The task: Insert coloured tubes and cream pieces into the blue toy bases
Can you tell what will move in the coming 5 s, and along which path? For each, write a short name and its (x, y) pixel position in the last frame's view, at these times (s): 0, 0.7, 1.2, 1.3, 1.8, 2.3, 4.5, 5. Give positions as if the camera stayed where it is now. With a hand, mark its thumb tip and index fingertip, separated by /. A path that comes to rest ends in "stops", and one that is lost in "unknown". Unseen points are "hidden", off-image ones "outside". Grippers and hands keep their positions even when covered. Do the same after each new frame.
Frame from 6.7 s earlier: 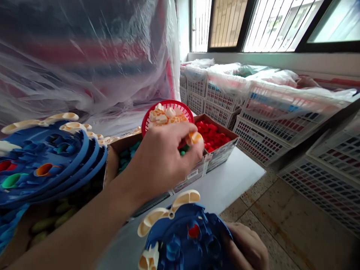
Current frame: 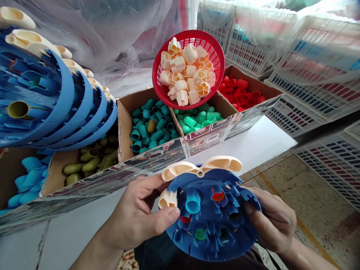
blue round toy base: (213, 214) (212, 215) (206, 209) (206, 207) (205, 207) (210, 225) hidden hidden
cream plastic piece: hidden (169, 203) (165, 195) (167, 192) (166, 193) (165, 207) hidden hidden
right hand: (246, 203)/(233, 190) (245, 204)/(230, 193) (236, 199)/(223, 191) (236, 198)/(223, 191) (237, 198)/(223, 190) (245, 208)/(231, 198) unknown

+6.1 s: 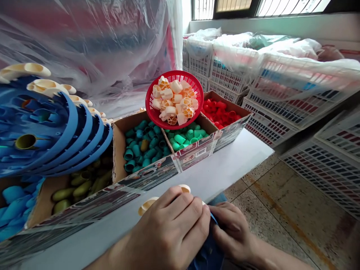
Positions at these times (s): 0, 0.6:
blue round toy base: (207, 251) (198, 267)
cream plastic piece: (172, 178) (183, 249)
left hand: (202, 222)/(210, 214) (183, 262)/(176, 257)
right hand: (213, 225)/(197, 222) (196, 257)/(193, 261)

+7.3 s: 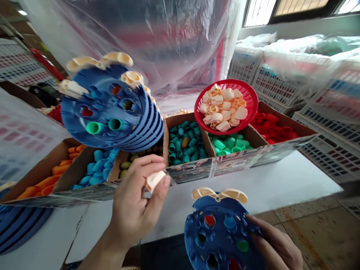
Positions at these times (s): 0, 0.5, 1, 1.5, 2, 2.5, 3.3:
blue round toy base: hidden (230, 239) (230, 242) (238, 240) (230, 251) (232, 233) (218, 241)
cream plastic piece: (156, 181) (189, 209) (188, 211) (199, 213) (190, 226) (193, 222) (184, 246)
left hand: (163, 180)/(164, 167) (189, 213)/(194, 194) (188, 215)/(186, 208) (201, 219)/(201, 213) (201, 228)/(205, 208) (204, 231)/(206, 211) (164, 162)/(159, 165)

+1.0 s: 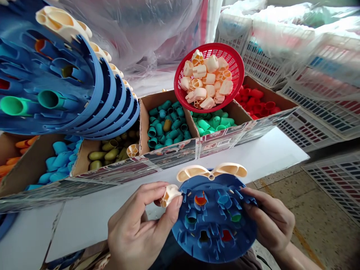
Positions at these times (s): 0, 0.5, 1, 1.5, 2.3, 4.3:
blue round toy base: (214, 218) (220, 216) (213, 227) (215, 210) (204, 216) (202, 240)
cream plastic piece: (170, 197) (182, 197) (173, 211) (176, 207) (172, 227) (168, 254)
cream plastic piece: (133, 151) (133, 151) (133, 151) (133, 151) (129, 151) (186, 216)
left hand: (171, 201)/(168, 195) (184, 202)/(184, 197) (184, 211)/(189, 191) (187, 214)/(190, 194) (139, 149)/(136, 153) (192, 230)/(190, 222)
right hand: (247, 202)/(240, 192) (251, 205)/(245, 194) (247, 213)/(238, 203) (248, 205)/(245, 189) (229, 205)/(225, 193) (217, 216)/(205, 208)

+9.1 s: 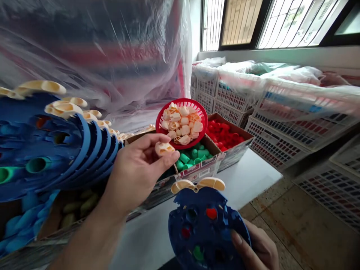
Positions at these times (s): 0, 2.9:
cream plastic piece: (165, 149) (176, 232)
left hand: (178, 151)/(172, 144) (182, 126)/(183, 112)
right hand: (232, 233)/(226, 223) (239, 232)/(229, 221)

